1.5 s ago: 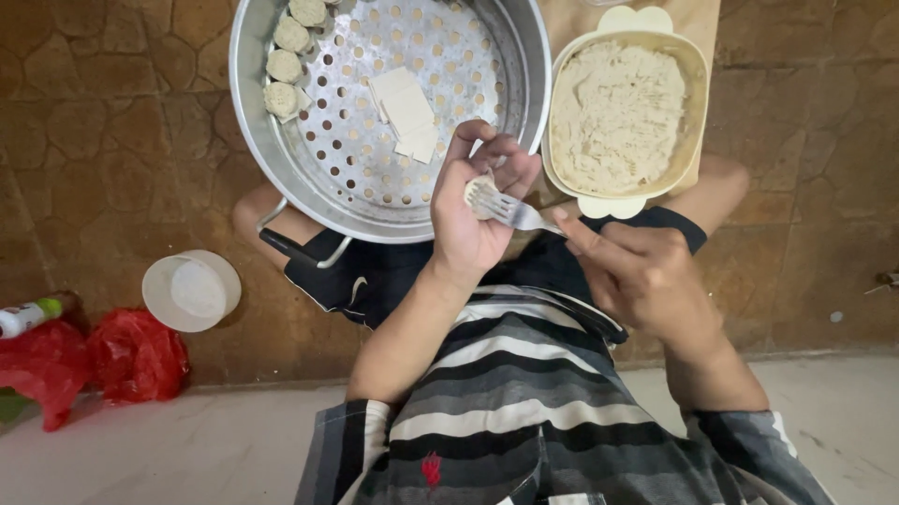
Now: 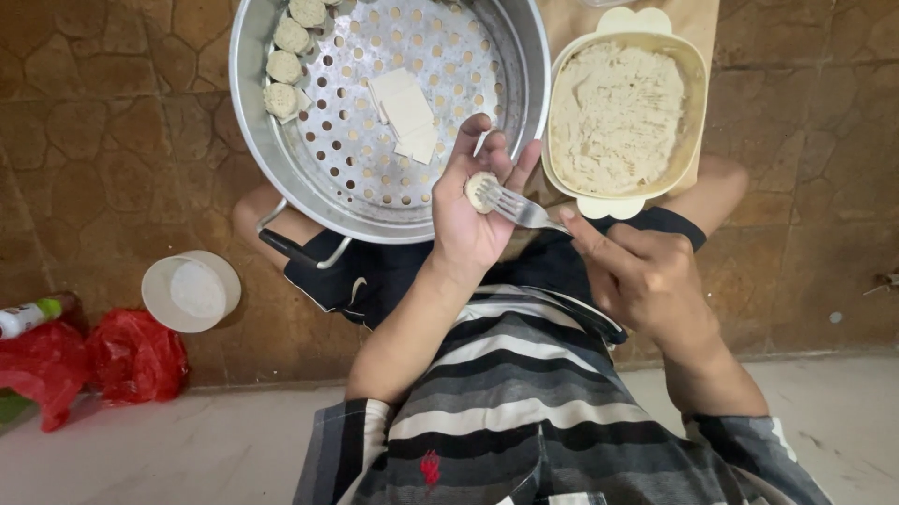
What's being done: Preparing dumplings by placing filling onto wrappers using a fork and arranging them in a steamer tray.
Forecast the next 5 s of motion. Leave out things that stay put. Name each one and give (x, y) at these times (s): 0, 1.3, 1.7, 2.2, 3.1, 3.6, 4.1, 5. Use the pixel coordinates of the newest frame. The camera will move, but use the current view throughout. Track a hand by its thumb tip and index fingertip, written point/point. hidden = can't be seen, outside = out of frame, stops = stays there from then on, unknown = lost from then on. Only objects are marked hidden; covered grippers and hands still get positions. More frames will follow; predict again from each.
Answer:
left hand: (475, 149)/(479, 124) (482, 144)/(504, 105) (482, 153)/(485, 116) (480, 153)/(485, 127) (482, 156)/(479, 126) (476, 160)/(468, 124) (473, 164)/(497, 115) (487, 159)/(488, 123)
right hand: (591, 233)/(558, 211) (616, 226)/(572, 211) (598, 233)/(564, 218) (601, 229)/(567, 208) (589, 232)/(561, 208) (584, 244)/(556, 224) (609, 242)/(575, 218) (585, 237)/(559, 212)

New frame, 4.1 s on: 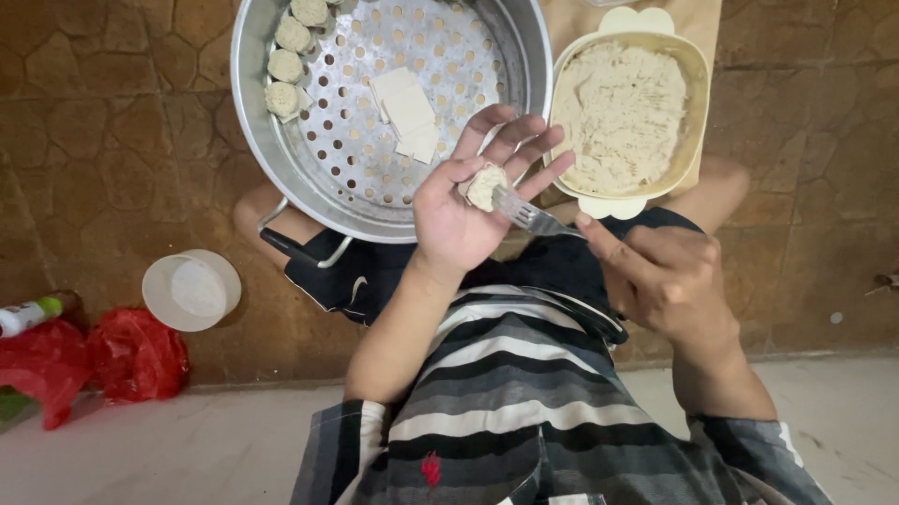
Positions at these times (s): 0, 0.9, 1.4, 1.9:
left hand: (477, 161)/(502, 112) (490, 156)/(492, 120) (485, 158)/(531, 106) (498, 167)/(512, 115)
right hand: (612, 242)/(579, 217) (589, 236)/(563, 211) (626, 242)/(588, 218) (604, 246)/(578, 226)

